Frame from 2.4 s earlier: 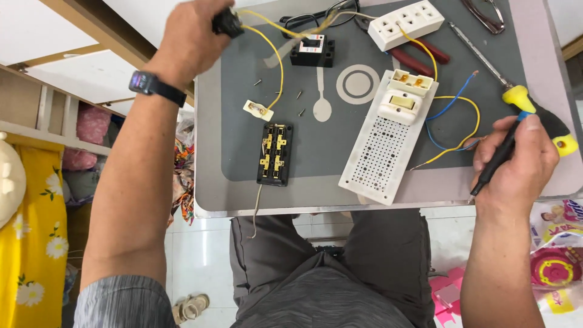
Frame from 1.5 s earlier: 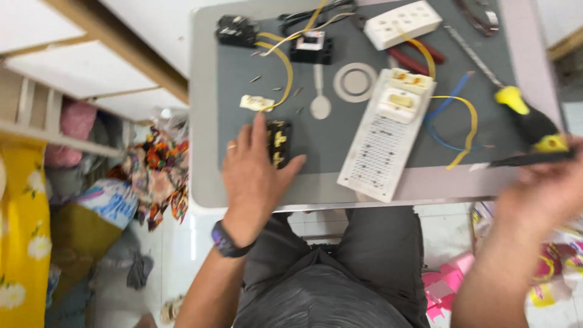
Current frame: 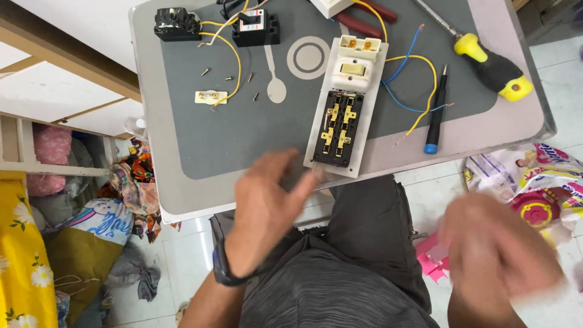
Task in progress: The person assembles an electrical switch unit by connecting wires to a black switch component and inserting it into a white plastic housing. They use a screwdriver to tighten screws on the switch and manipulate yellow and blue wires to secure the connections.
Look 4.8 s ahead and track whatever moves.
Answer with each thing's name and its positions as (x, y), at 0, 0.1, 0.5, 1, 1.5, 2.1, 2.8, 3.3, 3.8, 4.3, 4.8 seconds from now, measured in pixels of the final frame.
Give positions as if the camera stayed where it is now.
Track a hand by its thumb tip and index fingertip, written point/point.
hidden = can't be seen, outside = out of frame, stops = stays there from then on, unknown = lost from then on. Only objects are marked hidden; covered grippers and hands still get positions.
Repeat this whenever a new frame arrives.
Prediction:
black rectangular socket block with brass contacts and white wire: (338, 128) (338, 128) (330, 123) (352, 133) (411, 107) (394, 121) (390, 120) (391, 121) (366, 144) (367, 133) (379, 134)
white perforated plastic housing with switch: (347, 103) (347, 103) (347, 103) (347, 103) (347, 103) (347, 103) (347, 103) (347, 103) (347, 103) (344, 105) (357, 116)
left hand: (316, 172)/(296, 150) (317, 183)/(302, 166) (292, 174)/(299, 161) (288, 194)/(291, 182) (300, 110)/(296, 133) (310, 101)/(312, 120) (305, 89)/(309, 112) (313, 99)/(314, 103) (331, 126)/(334, 121) (359, 158)/(318, 106) (300, 136)/(310, 118)
right hand: (478, 234)/(464, 248) (485, 280)/(489, 293) (370, 212)/(376, 186) (358, 140)/(366, 124) (411, 123)/(427, 103) (401, 130)/(409, 111) (402, 128)/(408, 109) (401, 126)/(409, 113) (370, 156)/(384, 137) (371, 147)/(387, 126) (382, 150)/(398, 129)

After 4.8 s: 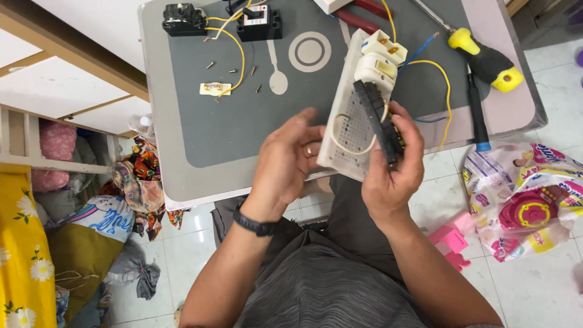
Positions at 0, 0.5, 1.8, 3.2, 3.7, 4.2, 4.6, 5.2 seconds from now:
black rectangular socket block with brass contacts and white wire: (380, 121) (389, 118) (363, 144) (356, 157) (346, 137) (335, 115) (305, 108) (300, 110)
white perforated plastic housing with switch: (359, 108) (356, 114) (326, 120) (333, 107) (304, 109) (307, 94) (296, 92) (294, 90)
left hand: (304, 125)/(313, 110) (351, 134)/(354, 129) (298, 188)/(288, 200) (332, 153)/(338, 140) (318, 133)/(329, 140) (312, 122)/(303, 128) (277, 129)/(277, 122) (336, 148)/(302, 92)
right hand: (383, 135)/(398, 115) (377, 140)/(407, 116) (346, 155)/(372, 122) (329, 170)/(353, 119) (343, 154)/(342, 125) (317, 165)/(307, 163) (276, 157)/(272, 151) (392, 114)/(395, 101)

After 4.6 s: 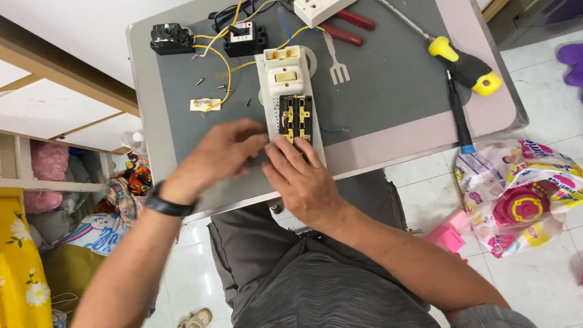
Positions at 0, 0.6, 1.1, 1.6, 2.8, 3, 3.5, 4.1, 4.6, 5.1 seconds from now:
black rectangular socket block with brass contacts and white wire: (296, 121) (290, 117) (254, 122) (236, 106) (188, 87) (201, 86) hidden hidden (257, 108) (256, 111)
white perforated plastic housing with switch: (287, 105) (285, 101) (280, 105) (256, 105) (227, 87) (241, 86) (264, 91) (278, 107) (283, 111) (288, 108)
yellow wire: hidden hidden hidden hidden (300, 74) (290, 95) (288, 119) (327, 100) (330, 101) (332, 109)
dark blue wire: hidden (328, 128) (317, 101) (322, 79) (243, 105) stops
left hand: (269, 141)/(270, 135) (328, 157)/(292, 105) (273, 154)/(248, 103) (236, 145)/(242, 105) (184, 143)/(211, 93) (200, 143)/(217, 95) (221, 140)/(244, 102) (233, 133)/(263, 101) (248, 127)/(263, 101) (243, 116)/(234, 105)
right hand: (270, 170)/(265, 164) (380, 123)/(382, 111) (329, 129)/(330, 114) (349, 110)/(348, 99) (320, 106)/(320, 99) (306, 138)/(303, 130) (297, 191)/(269, 182) (294, 143)/(285, 142) (293, 146)/(289, 148) (294, 140)/(294, 144)

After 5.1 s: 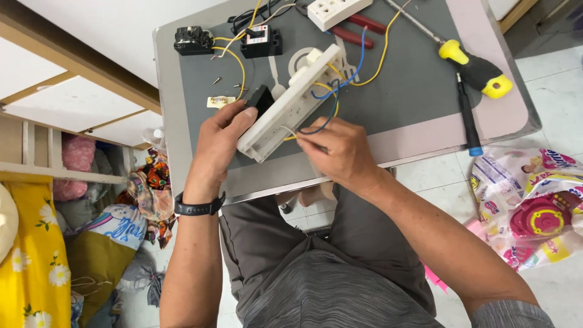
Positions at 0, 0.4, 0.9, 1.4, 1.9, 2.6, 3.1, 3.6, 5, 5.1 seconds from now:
black rectangular socket block with brass contacts and white wire: (260, 100) (236, 112) stops
white perforated plastic housing with switch: (295, 104) (283, 101) (281, 100) (279, 100) (283, 100) (294, 98) (294, 100) (298, 100) (295, 96) (295, 96)
yellow wire: (336, 105) (325, 93) (315, 87) (309, 89) (317, 87) (318, 90) (301, 84) stops
bright blue wire: (360, 60) (360, 60) (360, 60) (360, 60) (360, 60) (360, 60) (360, 60) (333, 41) (343, 69) (342, 83)
left hand: (252, 110)/(245, 100) (259, 133)/(246, 107) (250, 122)/(245, 103) (250, 122)/(244, 104) (256, 125)/(249, 106) (285, 136)/(271, 103) (274, 145)/(268, 99) (277, 132)/(269, 103) (270, 124)/(259, 101) (270, 126)/(259, 100)
right hand: (300, 134)/(299, 138) (307, 118)/(305, 122) (291, 110)/(292, 115) (286, 112)/(288, 119) (288, 110)/(291, 118) (297, 122)/(291, 118) (327, 101)/(331, 94) (324, 74)/(327, 68) (350, 80)/(342, 69) (350, 88)/(345, 91)

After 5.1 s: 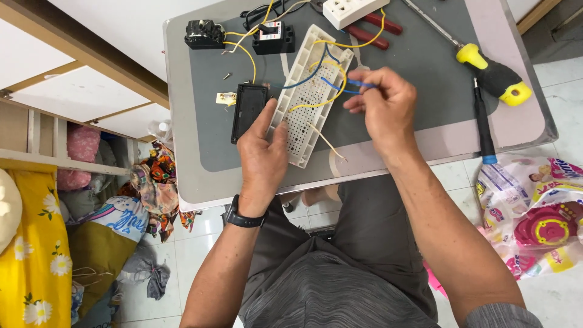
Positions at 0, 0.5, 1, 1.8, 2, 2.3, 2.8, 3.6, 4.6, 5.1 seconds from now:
yellow wire: (367, 44) (367, 44) (367, 44) (367, 44) (367, 44) (367, 44) (375, 45) (272, 107) (343, 81) (338, 83)
bright blue wire: (359, 86) (360, 94) (328, 121) (315, 132) (321, 135) (335, 120) (360, 92) stops
left hand: (282, 126)/(273, 99) (280, 127)/(271, 101) (285, 125)/(277, 97) (283, 124)/(277, 93) (285, 126)/(281, 93) (290, 129)/(279, 87) (285, 120)/(281, 88) (288, 120)/(288, 88) (280, 113)/(279, 90) (281, 112)/(281, 91)
right hand: (367, 92)/(361, 94) (395, 77)/(386, 85) (326, 106)/(320, 104) (312, 104)/(313, 116) (307, 102)/(307, 107) (300, 112)/(300, 107) (385, 28)/(374, 50) (303, 108)/(291, 102) (310, 121)/(311, 117) (305, 121)/(310, 123)

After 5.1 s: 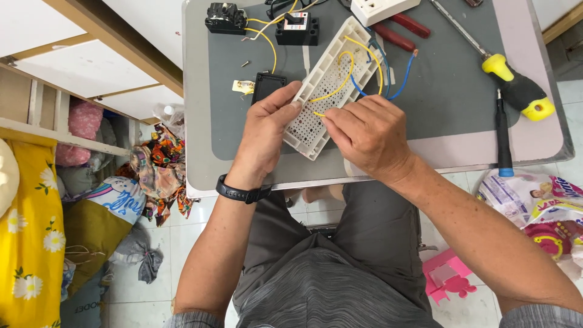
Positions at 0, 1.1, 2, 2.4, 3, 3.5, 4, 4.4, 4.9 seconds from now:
white perforated plastic housing with switch: (330, 88) (350, 97) (382, 99) (362, 109) (348, 104) stops
yellow wire: (380, 77) (404, 87) (382, 111) (392, 117) (366, 106) (355, 121) (365, 123) (369, 117) (370, 120)
left hand: (300, 105)/(300, 83) (333, 125)/(339, 106) (359, 103)/(354, 109) (381, 102)/(371, 114) (376, 114)/(372, 110) (355, 116)/(356, 108) (360, 119)/(365, 121) (368, 120)/(372, 134) (369, 124)/(371, 138)
right hand: (325, 116)/(330, 118) (343, 118)/(343, 119) (392, 137)/(401, 92) (384, 127)/(384, 105) (374, 119)/(365, 104) (363, 117)/(352, 118) (373, 114)/(368, 107) (374, 109)/(371, 105) (375, 115)/(371, 112)

